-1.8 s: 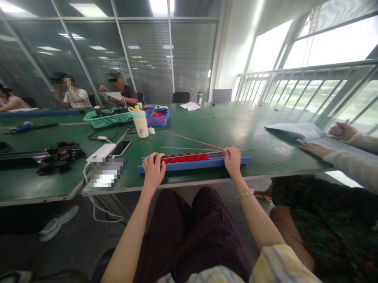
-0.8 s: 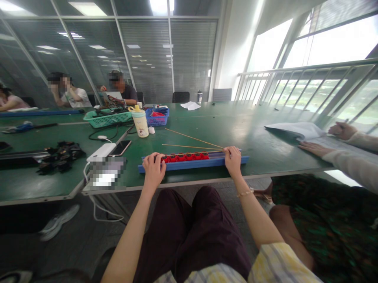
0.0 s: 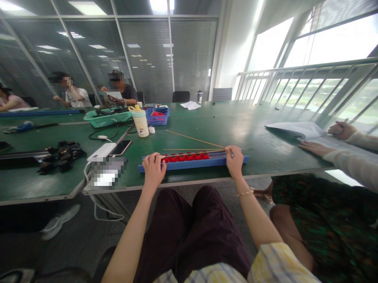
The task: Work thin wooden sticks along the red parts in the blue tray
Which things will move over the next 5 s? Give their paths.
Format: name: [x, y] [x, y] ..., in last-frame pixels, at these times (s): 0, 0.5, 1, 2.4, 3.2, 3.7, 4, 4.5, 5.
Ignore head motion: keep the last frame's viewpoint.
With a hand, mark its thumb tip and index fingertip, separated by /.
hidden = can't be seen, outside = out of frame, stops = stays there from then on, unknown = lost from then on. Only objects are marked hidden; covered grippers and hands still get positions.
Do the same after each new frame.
thin wooden stick: [197, 139] [204, 132] [199, 136] [202, 134] [192, 149] stops
left hand: [164, 162]/[164, 158] [164, 162]/[164, 158] [164, 162]/[164, 157] [164, 162]/[166, 156] [164, 162]/[158, 149] [164, 162]/[162, 153] stops

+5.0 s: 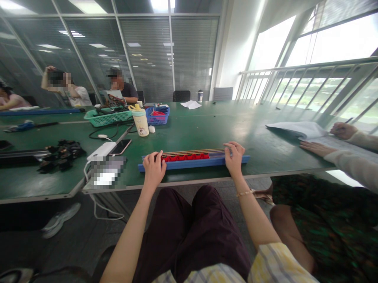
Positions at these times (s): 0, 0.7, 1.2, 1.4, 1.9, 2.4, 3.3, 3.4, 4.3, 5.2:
right hand: [227, 148]/[224, 145] [230, 148]/[226, 148] [231, 147]/[229, 148] [230, 147]/[228, 149] [233, 148]/[231, 149] [232, 148]/[231, 149] [231, 148]/[230, 148] [231, 148]/[230, 148] [230, 148]/[228, 148] [227, 148]/[224, 149]

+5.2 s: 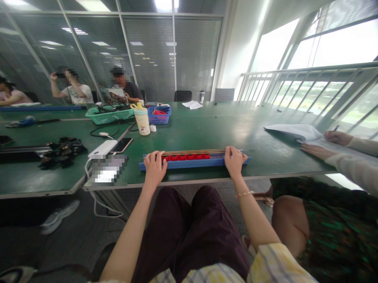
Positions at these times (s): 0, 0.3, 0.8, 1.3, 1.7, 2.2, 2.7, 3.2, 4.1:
right hand: [229, 148]/[226, 150] [228, 149]/[226, 149] [229, 149]/[227, 150] [232, 149]/[227, 150] [233, 149]/[228, 149] [233, 149]/[228, 149] [234, 149]/[229, 148] [237, 149]/[231, 148] [237, 148]/[234, 147]

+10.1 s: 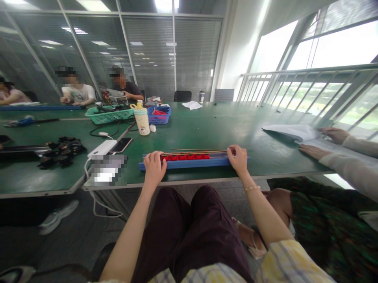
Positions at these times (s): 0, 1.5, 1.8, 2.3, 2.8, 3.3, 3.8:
right hand: [229, 150]/[228, 150] [230, 149]/[227, 150] [233, 148]/[231, 151] [235, 148]/[233, 151] [240, 148]/[237, 151] [248, 147]/[243, 151] [243, 147]/[239, 148]

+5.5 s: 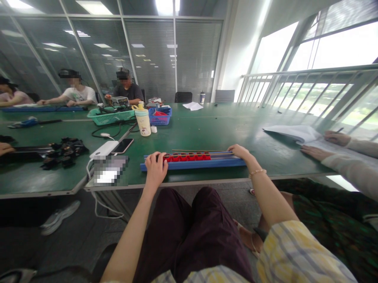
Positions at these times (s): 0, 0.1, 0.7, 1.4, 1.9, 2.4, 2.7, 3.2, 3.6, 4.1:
right hand: [230, 150]/[228, 154] [230, 151]/[227, 154] [230, 151]/[226, 153] [232, 151]/[225, 150] [244, 147]/[238, 146] [243, 148]/[240, 146] [233, 148]/[233, 149] [229, 149]/[230, 152] stops

